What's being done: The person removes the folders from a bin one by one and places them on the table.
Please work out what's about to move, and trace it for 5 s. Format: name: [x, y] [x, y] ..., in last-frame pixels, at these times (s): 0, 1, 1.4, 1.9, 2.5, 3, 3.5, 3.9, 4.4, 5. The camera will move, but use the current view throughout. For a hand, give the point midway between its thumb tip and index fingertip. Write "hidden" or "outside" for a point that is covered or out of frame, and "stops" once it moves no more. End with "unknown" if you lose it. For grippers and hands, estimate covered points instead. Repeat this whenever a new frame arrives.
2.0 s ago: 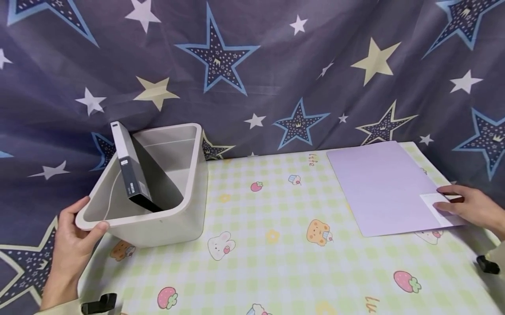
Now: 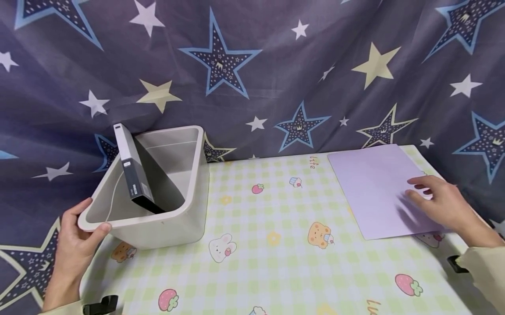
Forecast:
right hand: [400, 187] [376, 184] [368, 184] [353, 184] [330, 183] [314, 183] [305, 182] [298, 177] [286, 174] [266, 167]

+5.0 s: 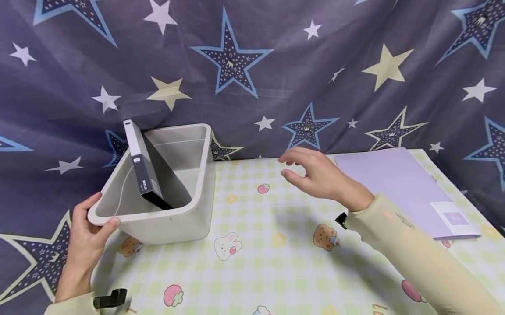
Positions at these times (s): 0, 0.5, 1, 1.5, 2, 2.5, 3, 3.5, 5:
black folder: [155, 170] [155, 170] [155, 170] [155, 170] [155, 170] [155, 170] [155, 170] [146, 161] [167, 154]
right hand: [274, 167] [258, 163] [243, 160] [223, 163] [205, 166] [187, 174] [164, 180] [141, 191] [162, 174]

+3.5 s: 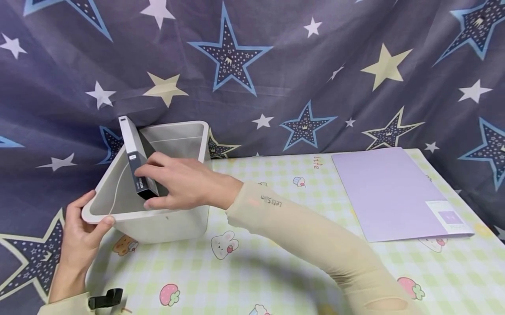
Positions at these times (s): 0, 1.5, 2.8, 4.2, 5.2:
black folder: [142, 159] [164, 151] [172, 159] [175, 163] [181, 157]
right hand: [137, 189] [160, 172] [162, 155] [165, 153] [183, 140]

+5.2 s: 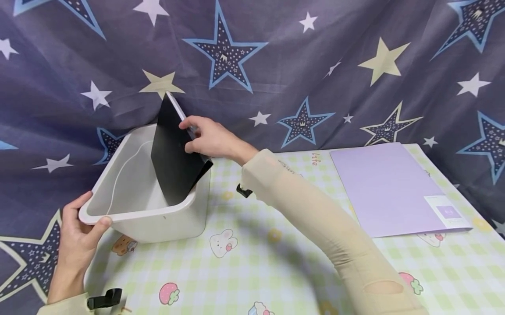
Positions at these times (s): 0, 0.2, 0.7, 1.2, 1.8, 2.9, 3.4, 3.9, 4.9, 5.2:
black folder: [177, 156] [177, 156] [177, 154] [178, 149] [180, 142] [192, 129] [202, 126] [213, 121] [244, 127] [257, 133]
right hand: [179, 139] [179, 139] [179, 138] [182, 132] [190, 127] [217, 118] [233, 119] [247, 117] [286, 128] [297, 135]

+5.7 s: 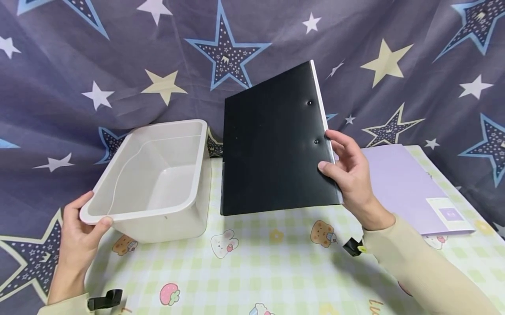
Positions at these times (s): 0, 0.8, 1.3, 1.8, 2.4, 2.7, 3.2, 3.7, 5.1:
black folder: [277, 144] [285, 158] [287, 165] [288, 173] [287, 178] [286, 181] [282, 183] [282, 186] [284, 191]
right hand: [316, 149] [322, 162] [323, 167] [323, 173] [319, 176] [317, 178] [310, 178] stops

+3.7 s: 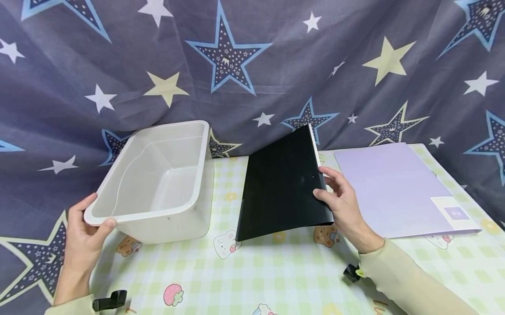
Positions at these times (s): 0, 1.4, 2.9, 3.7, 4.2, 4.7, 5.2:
black folder: [284, 186] [286, 192] [287, 196] stops
right hand: [309, 179] [310, 181] [315, 191] [313, 196] [313, 199] stops

